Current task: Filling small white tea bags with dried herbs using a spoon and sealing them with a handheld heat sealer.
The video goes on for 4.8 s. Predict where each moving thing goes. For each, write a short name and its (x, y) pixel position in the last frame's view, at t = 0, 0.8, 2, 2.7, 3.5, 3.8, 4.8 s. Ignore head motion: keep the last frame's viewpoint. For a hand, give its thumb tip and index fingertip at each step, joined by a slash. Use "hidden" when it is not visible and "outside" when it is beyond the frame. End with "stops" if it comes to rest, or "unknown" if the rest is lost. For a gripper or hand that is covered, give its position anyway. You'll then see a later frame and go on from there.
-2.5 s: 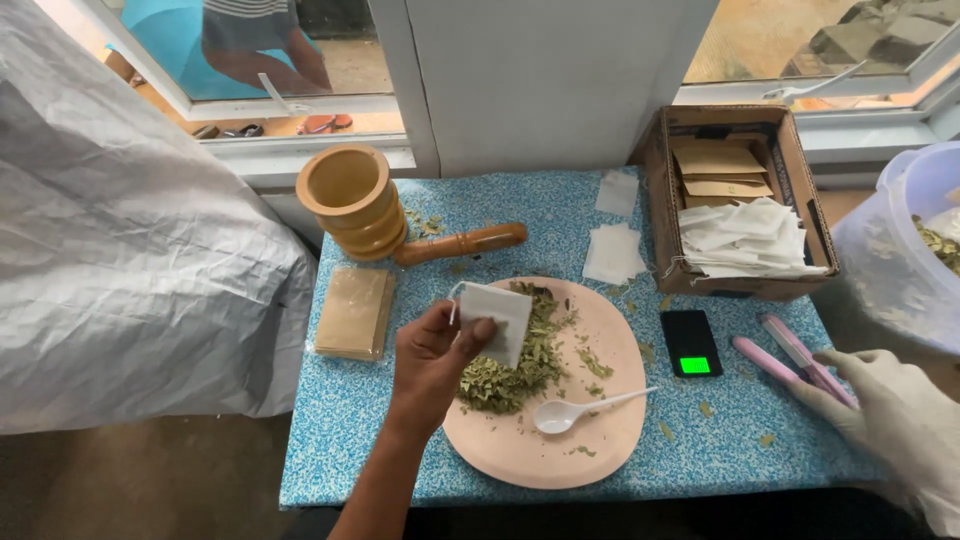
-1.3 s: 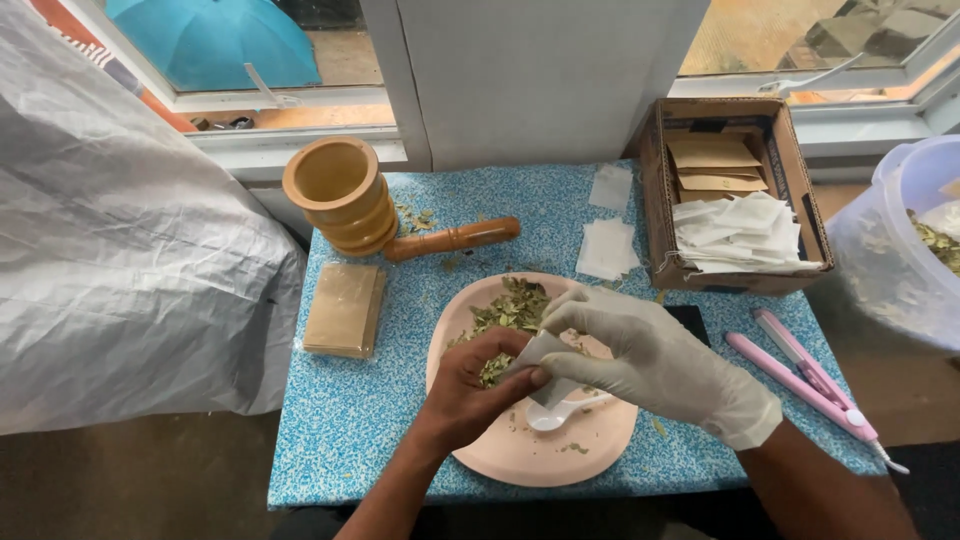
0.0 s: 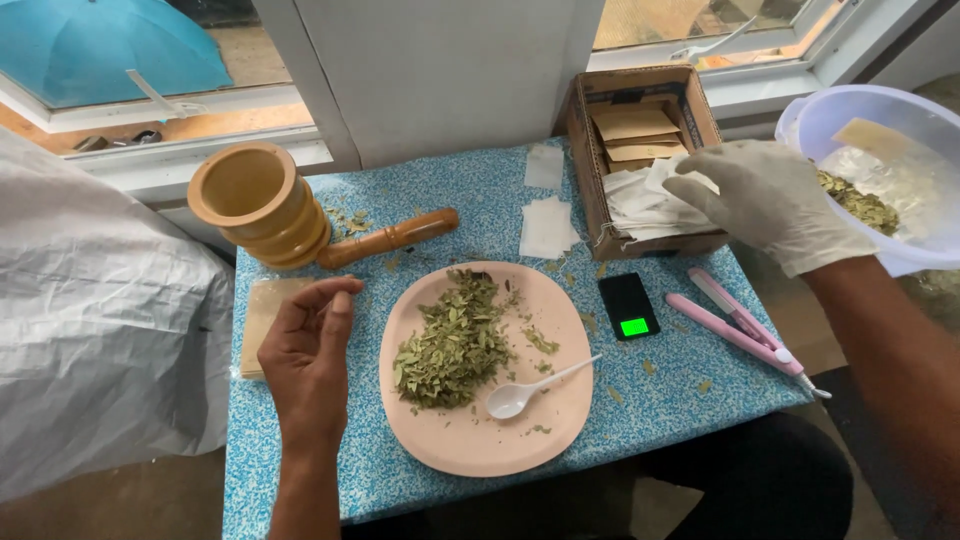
white tea bag: (546, 228) (536, 223) (459, 416) (445, 375) (430, 355) (428, 353) (368, 319)
left hand: (345, 299)/(349, 286) (356, 299)/(365, 283) (471, 389)/(463, 370) (466, 362)/(456, 342) (442, 329)/(450, 319) (471, 367)/(454, 314) (401, 328)/(381, 283)
right hand: (670, 183)/(684, 175) (532, 246)/(543, 236) (498, 355)/(506, 364) (487, 331)/(484, 332) (484, 360)/(456, 315) (485, 344)/(467, 324) (540, 387)/(542, 364)

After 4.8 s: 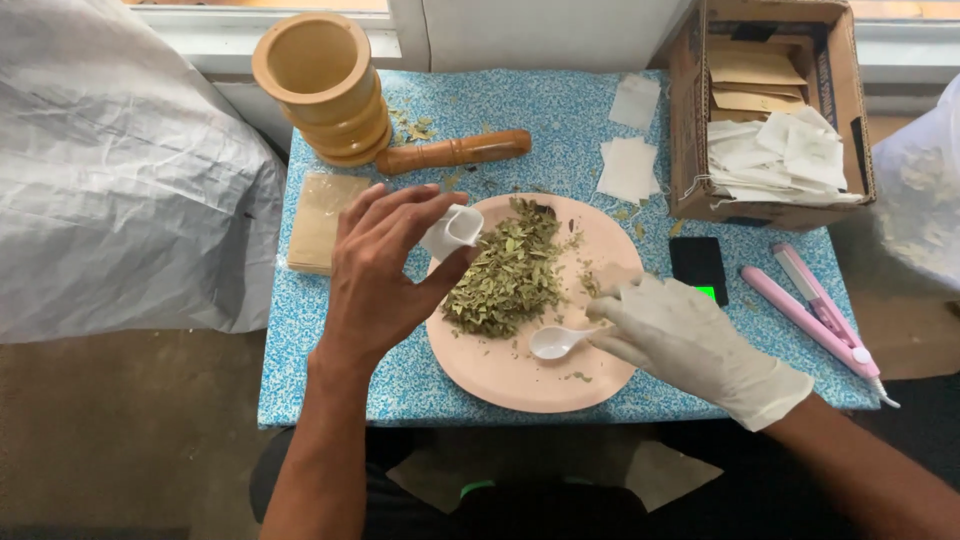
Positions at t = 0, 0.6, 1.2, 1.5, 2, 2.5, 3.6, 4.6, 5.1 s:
white tea bag: (453, 231) (456, 233) (455, 234) (456, 236) (456, 237) (451, 234) (454, 237) (457, 242) (492, 271)
white plastic spoon: (570, 339) (570, 339) (570, 339) (570, 339) (570, 339) (570, 339) (565, 332) (545, 328) (584, 307)
left hand: (472, 250)/(463, 196) (479, 253)/(467, 198) (474, 253)/(464, 197) (476, 255)/(466, 199) (474, 259)/(469, 203) (467, 255)/(461, 199) (473, 260)/(465, 206) (478, 265)/(471, 209) (513, 295)/(506, 243)
right hand: (596, 340)/(603, 318) (584, 300)/(589, 294) (549, 300)/(554, 294) (550, 299)/(558, 297) (575, 258)/(584, 249) (573, 197)/(586, 191) (602, 327)/(605, 322) (566, 331)/(572, 329) (603, 307)/(626, 310)

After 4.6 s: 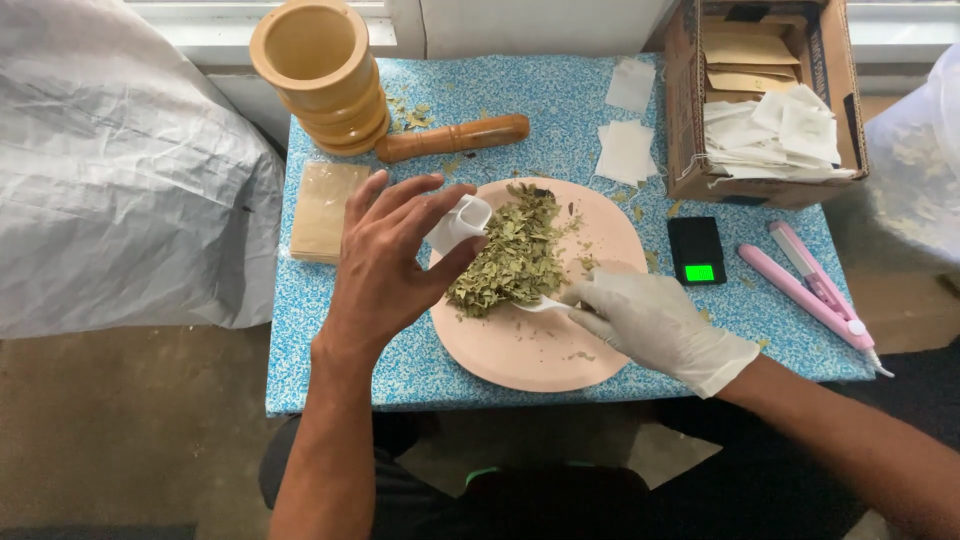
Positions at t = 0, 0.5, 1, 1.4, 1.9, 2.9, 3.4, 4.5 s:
white tea bag: (461, 222) (494, 252) (520, 266) (526, 263) (525, 263) (569, 304) (570, 326) (513, 275)
white plastic spoon: (549, 305) (584, 283) (629, 236) (615, 236) (606, 234) (602, 234) (647, 268) (590, 266)
left hand: (481, 245)/(473, 189) (516, 275)/(508, 223) (537, 289)/(538, 229) (552, 286)/(537, 229) (551, 282)/(535, 227) (539, 271)/(534, 242) (570, 355)/(573, 319) (523, 291)/(502, 274)
right hand: (568, 311)/(573, 310) (603, 287)/(627, 290) (657, 244)/(651, 229) (646, 242)/(636, 225) (630, 248)/(636, 221) (636, 237)/(644, 218) (665, 277)/(667, 268) (603, 265)/(609, 258)

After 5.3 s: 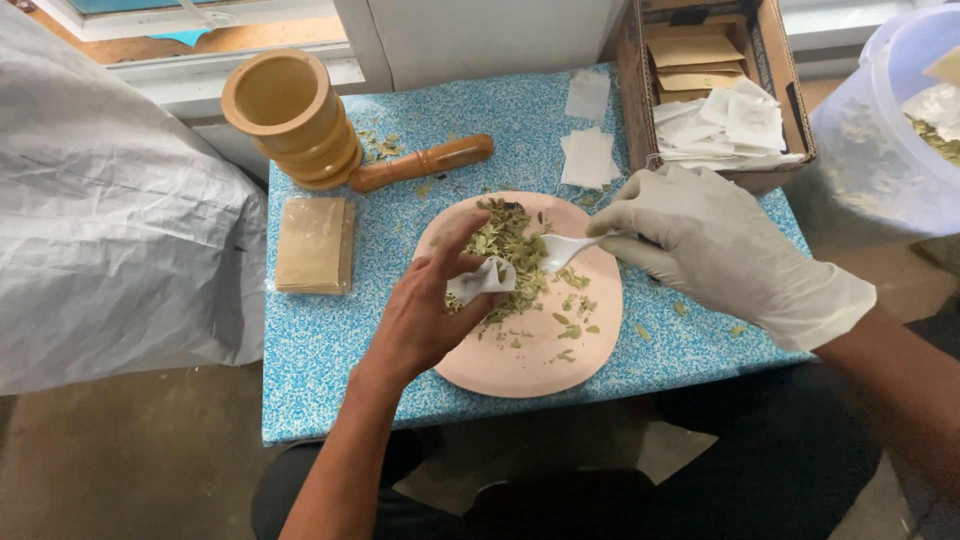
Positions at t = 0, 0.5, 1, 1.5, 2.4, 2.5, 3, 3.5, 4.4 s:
white tea bag: (483, 280) (482, 283) (475, 279) (460, 257) (448, 255) (452, 256) (483, 265) (475, 267) (470, 258)
white plastic spoon: (571, 246) (537, 251) (523, 250) (565, 307) (539, 285) (545, 278) (569, 224) (536, 223) (536, 322)
left hand: (502, 301)/(487, 219) (509, 298)/(494, 219) (502, 290)/(493, 223) (481, 273)/(457, 200) (470, 265)/(444, 197) (475, 269)/(453, 200) (505, 280)/(488, 211) (502, 280)/(480, 209) (498, 266)/(469, 197)
right hand: (602, 243)/(591, 230) (612, 200)/(601, 237) (586, 200)/(584, 237) (589, 298)/(589, 294) (559, 289)/(563, 277) (567, 276)/(569, 270) (598, 230)/(598, 211) (580, 204)/(592, 209) (562, 324)/(571, 312)

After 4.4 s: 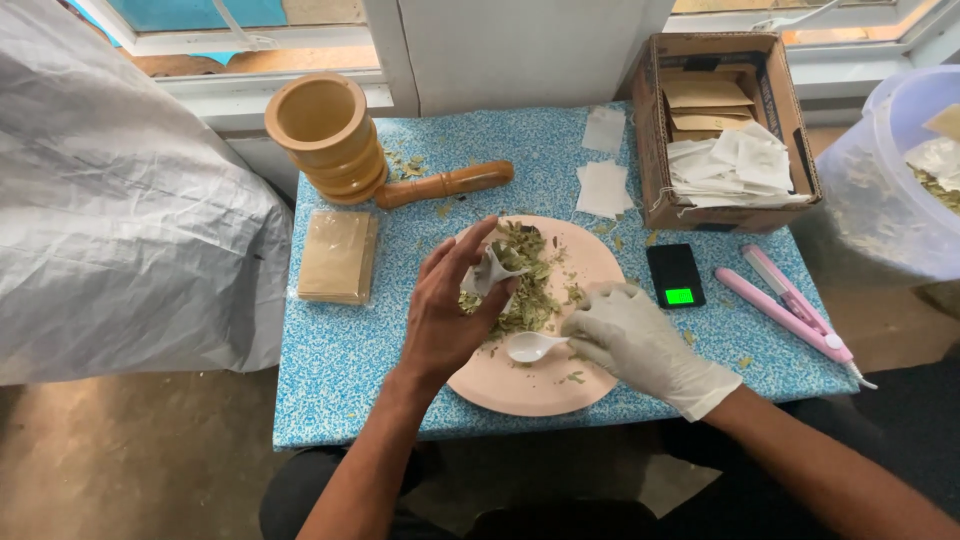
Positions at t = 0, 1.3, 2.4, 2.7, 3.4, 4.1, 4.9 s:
white tea bag: (489, 276) (528, 257) (539, 262) (532, 263) (514, 256) (516, 259) (508, 256)
left hand: (514, 286)/(491, 218) (525, 268)/(513, 258) (528, 278)/(513, 230) (516, 267)/(512, 229) (506, 262)/(500, 219) (511, 265)/(496, 218) (530, 273)/(517, 260)
right hand: (570, 347)/(579, 336) (560, 244)/(552, 235) (563, 252)/(552, 244) (564, 246)/(547, 236) (555, 246)/(538, 232) (526, 277)/(521, 267) (526, 282)/(530, 253)

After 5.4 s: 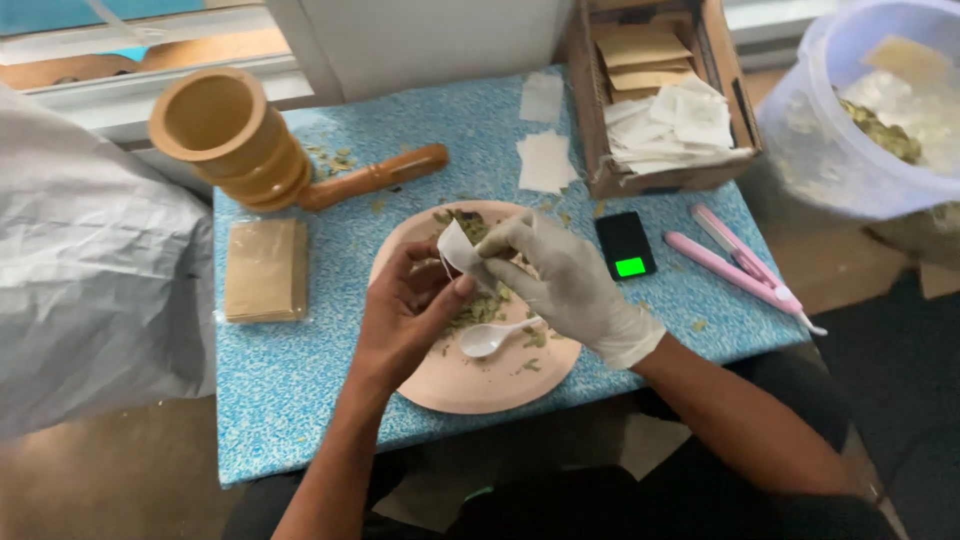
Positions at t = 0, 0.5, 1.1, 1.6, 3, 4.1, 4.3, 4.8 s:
white tea bag: (463, 255) (627, 231) (628, 239) (628, 239) (613, 234) (618, 227) (618, 215) (537, 274)
left hand: (479, 281)/(460, 246) (382, 250)/(370, 225) (371, 248)/(368, 226) (364, 243)/(362, 233) (347, 234)/(351, 233) (352, 236)/(356, 237) (400, 259)/(398, 247) (536, 305)/(517, 266)
right hand: (490, 261)/(483, 251) (644, 236)/(651, 225) (652, 200)/(647, 198) (861, 42)/(823, 74) (617, 241)/(610, 221) (632, 227)/(633, 230) (635, 221)/(626, 221) (532, 288)/(527, 272)

